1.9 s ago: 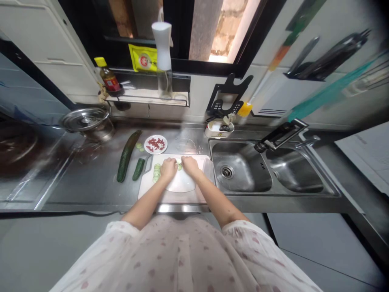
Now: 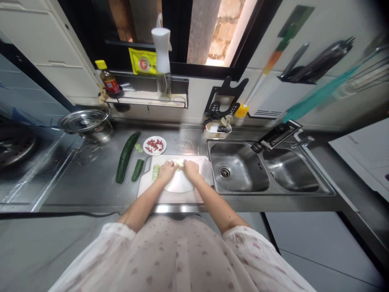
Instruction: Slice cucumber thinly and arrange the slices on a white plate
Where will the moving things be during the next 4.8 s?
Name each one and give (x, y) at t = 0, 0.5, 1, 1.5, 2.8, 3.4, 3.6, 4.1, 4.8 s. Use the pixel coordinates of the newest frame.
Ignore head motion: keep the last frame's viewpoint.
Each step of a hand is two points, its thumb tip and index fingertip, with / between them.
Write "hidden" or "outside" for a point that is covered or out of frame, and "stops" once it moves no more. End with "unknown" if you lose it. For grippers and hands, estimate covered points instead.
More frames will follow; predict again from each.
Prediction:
thin cucumber slice: hidden hidden hidden (155, 180) (161, 175) (172, 171) (175, 169) (177, 169) (179, 170)
left hand: (174, 169)/(179, 168) (174, 169)/(178, 168) (174, 168)/(178, 168) (150, 176)/(152, 174) (161, 174)/(159, 173) (170, 173)/(168, 170) (170, 170)/(170, 171) (178, 172)/(176, 163) (182, 172)/(176, 159)
right hand: (181, 165)/(185, 164) (184, 164)/(186, 164) (185, 166)/(187, 167) (193, 174)/(194, 178) (180, 176)/(179, 176) (175, 173)/(174, 175) (179, 171)/(178, 173) (181, 173)/(178, 174) (184, 172)/(183, 177)

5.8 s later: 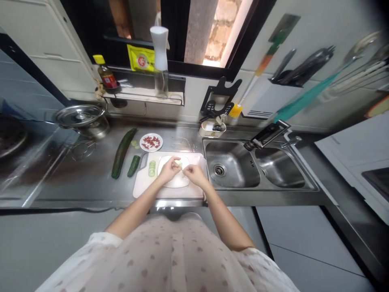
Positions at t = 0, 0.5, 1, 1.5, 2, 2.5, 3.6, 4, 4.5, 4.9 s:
left hand: (180, 169)/(180, 160) (180, 172)/(182, 167) (181, 172)/(181, 170) (182, 170)/(183, 168) (183, 169)/(182, 169) (183, 168)/(182, 167) (182, 168)/(182, 166) (178, 172)/(178, 170) (151, 173)/(149, 171) (152, 173)/(148, 173)

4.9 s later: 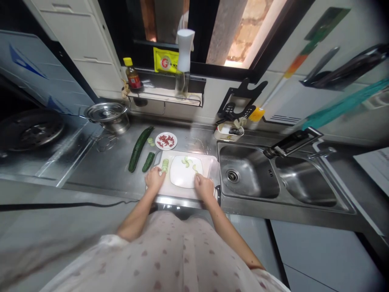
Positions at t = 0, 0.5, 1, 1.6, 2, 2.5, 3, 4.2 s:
thin cucumber slice: (163, 170) (164, 169) (177, 168) (183, 167) (185, 171) (184, 169) (185, 169) (192, 166)
left hand: (165, 171)/(160, 171) (165, 170)/(163, 171) (177, 167)/(173, 166) (183, 170)/(180, 168) (182, 166)/(185, 171) (184, 169)/(184, 165) (183, 170)/(184, 164) (190, 167)/(189, 164)
right hand: (197, 178)/(196, 177) (197, 178)/(195, 177) (192, 169)/(190, 169) (185, 168)/(184, 170) (188, 167)/(187, 170) (187, 169)/(186, 172) (187, 170)/(185, 172) (196, 165)/(196, 166)

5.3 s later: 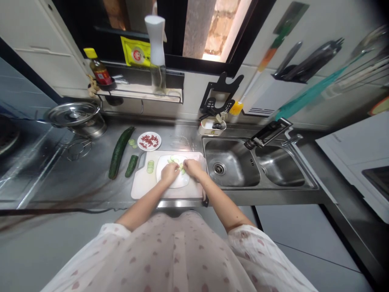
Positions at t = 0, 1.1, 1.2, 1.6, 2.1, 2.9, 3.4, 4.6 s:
left hand: (178, 169)/(178, 168) (179, 173)/(183, 171) (179, 173)/(183, 171) (179, 172)/(183, 170) (180, 172)/(182, 170) (179, 171)/(182, 170) (167, 171)/(170, 168) (150, 168)/(148, 169)

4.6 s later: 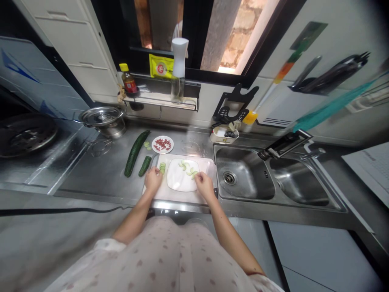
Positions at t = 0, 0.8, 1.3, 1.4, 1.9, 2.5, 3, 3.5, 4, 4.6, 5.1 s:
thin cucumber slice: (162, 172) (163, 172) (178, 170) (178, 171) (181, 169) (182, 165) (181, 166) (183, 166) (185, 168) (183, 178) (182, 181)
left hand: (161, 170)/(159, 171) (163, 171)/(162, 168) (177, 168)/(176, 164) (179, 168)/(177, 164) (179, 165)/(180, 166) (181, 166)/(181, 162) (183, 169)/(181, 160) (184, 170)/(183, 158) (185, 172)/(185, 161) (179, 180)/(182, 175) (178, 181)/(181, 178)
right hand: (197, 176)/(195, 178) (195, 174)/(192, 176) (181, 169)/(178, 166) (180, 169)/(178, 168) (184, 168)/(182, 169) (183, 169)/(180, 169) (184, 170)/(183, 171) (186, 170)/(185, 175) (186, 171)/(185, 175) (186, 182)/(184, 184) (185, 184)/(184, 186)

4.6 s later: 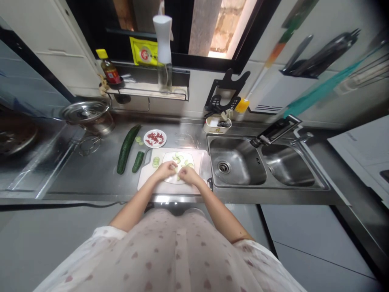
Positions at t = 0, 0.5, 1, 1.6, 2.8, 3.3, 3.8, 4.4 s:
thin cucumber slice: hidden hidden hidden hidden hidden (155, 164) (156, 163) (163, 159)
left hand: (174, 173)/(177, 168) (173, 174)/(176, 171) (172, 175)/(175, 170) (174, 174)/(175, 171) (173, 171)/(173, 170) (154, 165)/(151, 163) (155, 163)/(153, 163) (161, 159)/(159, 158)
right hand: (181, 175)/(179, 177) (181, 176)/(179, 178) (180, 179)/(178, 179) (179, 179)/(177, 177) (179, 177)/(178, 175) (183, 173)/(181, 174) (184, 174)/(182, 176) (180, 165)/(177, 167)

